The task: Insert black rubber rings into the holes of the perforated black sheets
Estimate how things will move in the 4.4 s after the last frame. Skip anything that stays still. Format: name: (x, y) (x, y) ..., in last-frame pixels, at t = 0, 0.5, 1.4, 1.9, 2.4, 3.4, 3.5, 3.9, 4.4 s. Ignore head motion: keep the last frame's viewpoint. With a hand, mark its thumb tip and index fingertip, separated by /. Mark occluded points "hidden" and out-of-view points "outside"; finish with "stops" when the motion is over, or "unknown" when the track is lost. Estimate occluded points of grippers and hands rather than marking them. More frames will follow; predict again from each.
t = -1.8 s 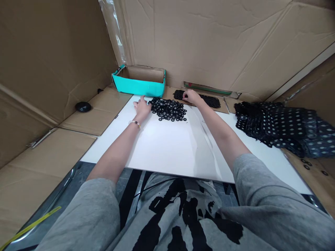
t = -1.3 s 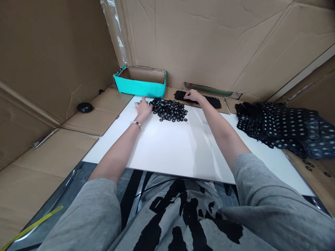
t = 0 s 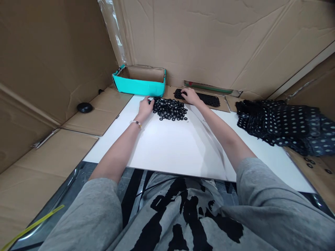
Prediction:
pile of black rubber rings: (170, 109) (167, 110) (167, 109) (147, 66) (167, 104) (166, 110) (165, 112) (166, 111) (167, 114)
left hand: (153, 100)/(150, 97) (165, 99)/(164, 97) (167, 93)/(169, 91) (142, 55)/(142, 56) (149, 70)/(148, 67) (158, 95)/(159, 98) (158, 95)/(159, 98) (158, 95)/(160, 97) (165, 101)/(168, 100)
right hand: (181, 95)/(181, 93) (170, 100)/(172, 99) (173, 96)/(167, 95) (148, 52)/(143, 55) (163, 76)/(162, 75) (170, 104)/(167, 100) (163, 102)/(162, 95) (168, 100)/(165, 97) (166, 101)/(166, 99)

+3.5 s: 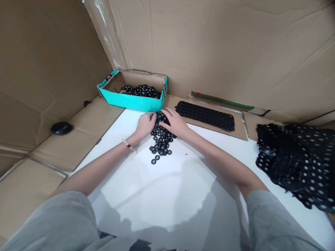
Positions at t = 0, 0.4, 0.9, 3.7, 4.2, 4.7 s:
pile of black rubber rings: (162, 136) (162, 137) (163, 140) (155, 143) (164, 144) (168, 146)
left hand: (155, 114)/(157, 115) (155, 114)/(158, 114) (162, 122)/(167, 118) unknown
right hand: (160, 124)/(160, 113) (166, 125)/(163, 118) (164, 124)/(165, 118) (149, 155)/(146, 140) (161, 146)/(160, 145) (115, 54)/(121, 71)

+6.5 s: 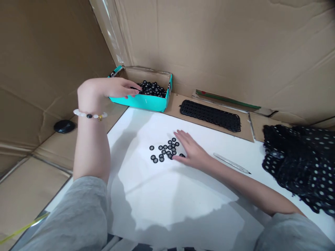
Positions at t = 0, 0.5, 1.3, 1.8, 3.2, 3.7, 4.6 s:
pile of black rubber rings: (169, 150) (150, 147) (167, 155) (162, 78) (146, 89) stops
left hand: (136, 93)/(141, 90) (142, 96)/(144, 92) (139, 95)/(142, 90) (142, 95)/(146, 89) (145, 97)/(147, 93) (144, 97)/(145, 93) (142, 97)/(144, 93)
right hand: (171, 158)/(171, 139) (141, 162)/(138, 148) (158, 159)/(163, 159) (158, 62)/(155, 79) (148, 174)/(151, 147) (138, 155)/(137, 156) (154, 154)/(157, 153)

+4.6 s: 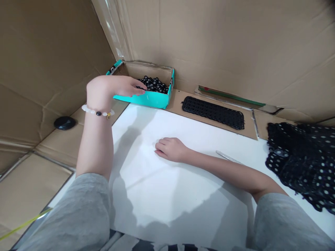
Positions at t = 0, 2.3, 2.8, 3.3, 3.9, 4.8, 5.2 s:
right hand: (156, 151)/(159, 150) (161, 112)/(156, 110) (210, 116)/(206, 112) (314, 142)/(322, 141) (313, 170)/outside outside/(325, 164) (308, 181)/(316, 166)

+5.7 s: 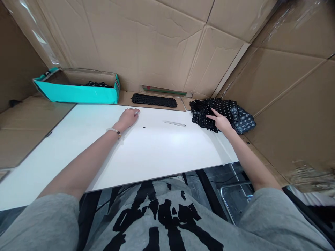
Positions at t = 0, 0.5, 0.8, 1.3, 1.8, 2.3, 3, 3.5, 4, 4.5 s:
right hand: (213, 120)/(207, 115) (215, 118)/(215, 108) (223, 105)/(218, 95) (209, 123)/(207, 119) (202, 121)/(207, 121) (208, 119)/(210, 120) (218, 114)/(217, 107) (222, 104)/(216, 101) (213, 123)/(209, 116) (215, 123)/(212, 119)

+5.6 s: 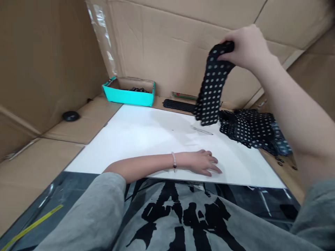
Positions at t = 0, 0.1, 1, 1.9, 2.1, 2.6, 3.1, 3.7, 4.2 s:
perforated black sheet: (212, 84) (164, 86) (115, 131) (153, 138) (173, 142) (179, 143) (180, 142) (177, 139) (166, 142)
perforated black sheet: (209, 84) (160, 83) (111, 130) stops
right hand: (213, 57)/(220, 45) (169, 58)/(175, 49) (140, 133)/(142, 126) (179, 137)/(176, 132) (200, 143)/(196, 138) (205, 144)/(201, 138) (201, 137)/(199, 135) (200, 136)/(199, 133) (192, 137)/(190, 135)

